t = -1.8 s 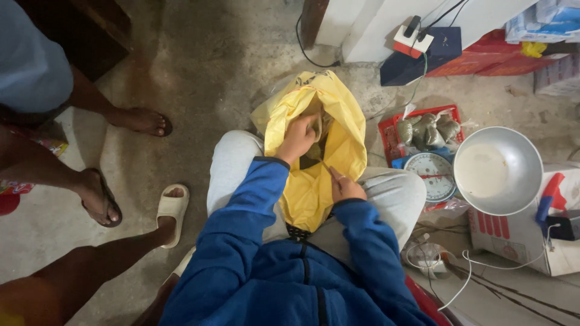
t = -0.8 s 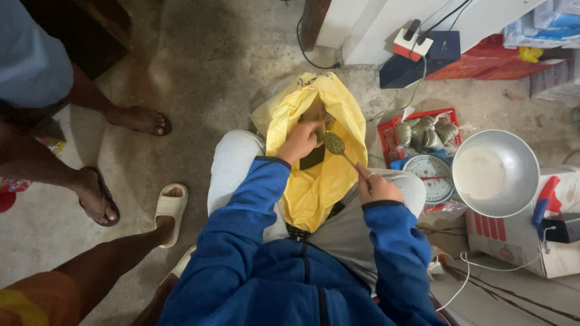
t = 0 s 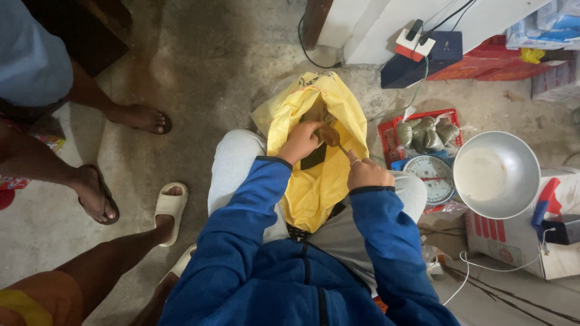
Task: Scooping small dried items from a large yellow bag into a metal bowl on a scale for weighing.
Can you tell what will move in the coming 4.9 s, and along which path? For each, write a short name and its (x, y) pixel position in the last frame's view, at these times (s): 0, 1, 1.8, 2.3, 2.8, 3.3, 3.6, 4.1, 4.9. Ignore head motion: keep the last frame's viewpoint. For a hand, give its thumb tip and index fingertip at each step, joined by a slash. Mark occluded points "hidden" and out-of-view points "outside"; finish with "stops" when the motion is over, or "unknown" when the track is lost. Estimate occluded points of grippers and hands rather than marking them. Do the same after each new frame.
metal spoon: (338, 145) hidden hidden (307, 161) (307, 149) (315, 154) (323, 159) (347, 152) (334, 144)
small clear plastic bag of beans: (317, 132) (316, 137) (315, 127) (315, 123) (315, 122) (316, 120) (315, 120) (319, 125) (318, 133)
left hand: (315, 135)/(325, 124) (312, 141)/(320, 139) (317, 135)/(319, 128) (317, 122)/(306, 109) (319, 117)/(309, 101) (321, 117)/(310, 100) (321, 121)/(313, 101) (315, 130)/(320, 115) (317, 135)/(327, 120)
right hand: (354, 167)/(351, 158) (325, 171)/(328, 175) (321, 170)/(322, 173) (310, 168)/(308, 165) (311, 155)/(309, 147) (321, 165)/(321, 156) (333, 176)/(332, 165) (360, 180)/(361, 168) (347, 162)/(347, 156)

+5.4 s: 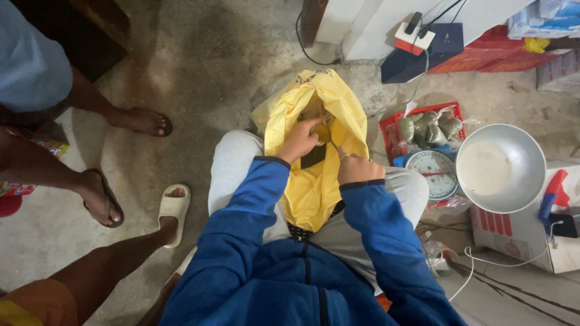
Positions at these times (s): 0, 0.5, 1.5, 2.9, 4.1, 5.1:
metal spoon: (331, 141) (343, 146) hidden (318, 157) (334, 142) (322, 169)
small clear plastic bag of beans: (317, 132) (316, 130) (312, 124) (313, 120) (317, 131) (318, 135)
left hand: (316, 134)/(323, 119) (311, 131)/(318, 126) (310, 127)/(310, 111) (308, 122)/(308, 104) (314, 134)/(323, 119) (314, 130)/(324, 118)
right hand: (345, 160)/(338, 151) (358, 166)/(365, 171) (313, 170)/(312, 169) (326, 170)/(326, 160) (348, 163)/(351, 154) (329, 173)/(340, 158)

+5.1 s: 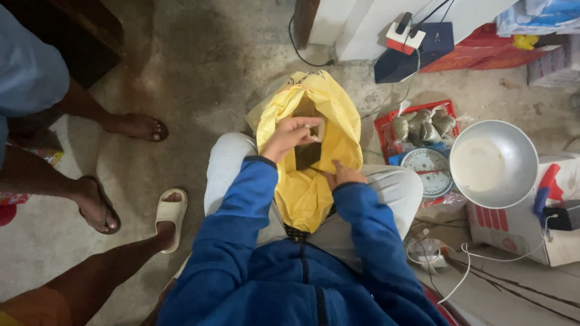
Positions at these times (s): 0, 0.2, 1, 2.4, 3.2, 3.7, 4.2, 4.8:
small clear plastic bag of beans: (313, 136) (318, 150) (314, 156) (498, 178) (471, 163) (476, 162) (476, 162) (496, 138)
left hand: (309, 131)/(319, 119) (317, 143)/(333, 131) (328, 138)/(322, 157) (340, 170)/(350, 160) (343, 174)/(349, 164) (339, 162)/(343, 153) (338, 160)/(341, 153) (343, 154)/(348, 148)
right hand: (325, 174)/(336, 159) (315, 159)/(335, 134) (352, 107)/(352, 95) (517, 168)/(521, 166) (451, 180)/(466, 175) (528, 178)/(534, 185) (475, 171)/(505, 165) (550, 134)/(549, 144)

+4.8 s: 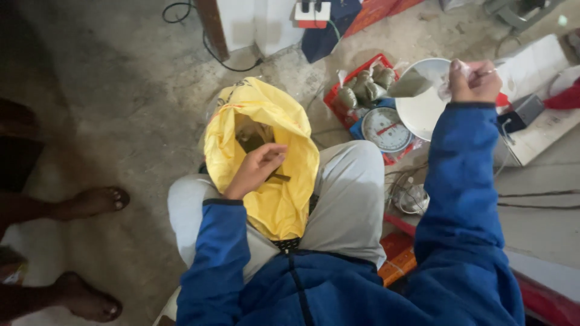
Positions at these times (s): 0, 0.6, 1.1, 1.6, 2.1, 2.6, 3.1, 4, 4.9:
metal spoon: (280, 177) (280, 177) (280, 177) (280, 177) (280, 177) (270, 174) (261, 171) (269, 162) hidden
small clear plastic bag of beans: (415, 84) (273, 167) (266, 163) (265, 162) (268, 154) (256, 142) (248, 137) (252, 133) (259, 139)
left hand: (282, 158)/(286, 150) (275, 162)/(271, 156) (269, 160)/(262, 151) (263, 152)/(260, 143) (260, 154)/(259, 148) (251, 147)/(251, 129) (245, 141)/(237, 121) (250, 136)/(245, 116) (258, 140)/(257, 122)
right hand: (456, 64)/(459, 73) (270, 148)/(275, 145) (265, 144)/(271, 146) (269, 153)/(265, 143) (281, 144)/(277, 135) (274, 175)/(275, 171) (265, 178)/(263, 168) (279, 163)/(274, 162) (275, 152)/(272, 155)

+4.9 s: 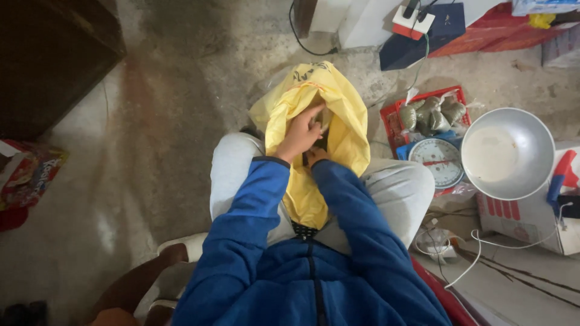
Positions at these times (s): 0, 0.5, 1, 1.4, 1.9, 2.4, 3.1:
metal spoon: hidden hidden (331, 162) (356, 155) (347, 145) (346, 158) hidden
small clear plastic bag of beans: (318, 124) (329, 124) (324, 126) (322, 133) (323, 137) (321, 130) (320, 151)
left hand: (318, 125)/(323, 107) (328, 128)/(337, 109) (317, 129)/(330, 113) (322, 137)/(337, 117) (324, 143)/(339, 121) (319, 132)/(333, 114) (326, 142)/(339, 139)
right hand: (322, 142)/(318, 144) (320, 145)/(322, 141) (343, 176)/(344, 171) (371, 177)/(378, 179) (367, 160)/(374, 165) (366, 168)/(375, 173) (328, 144)/(328, 138)

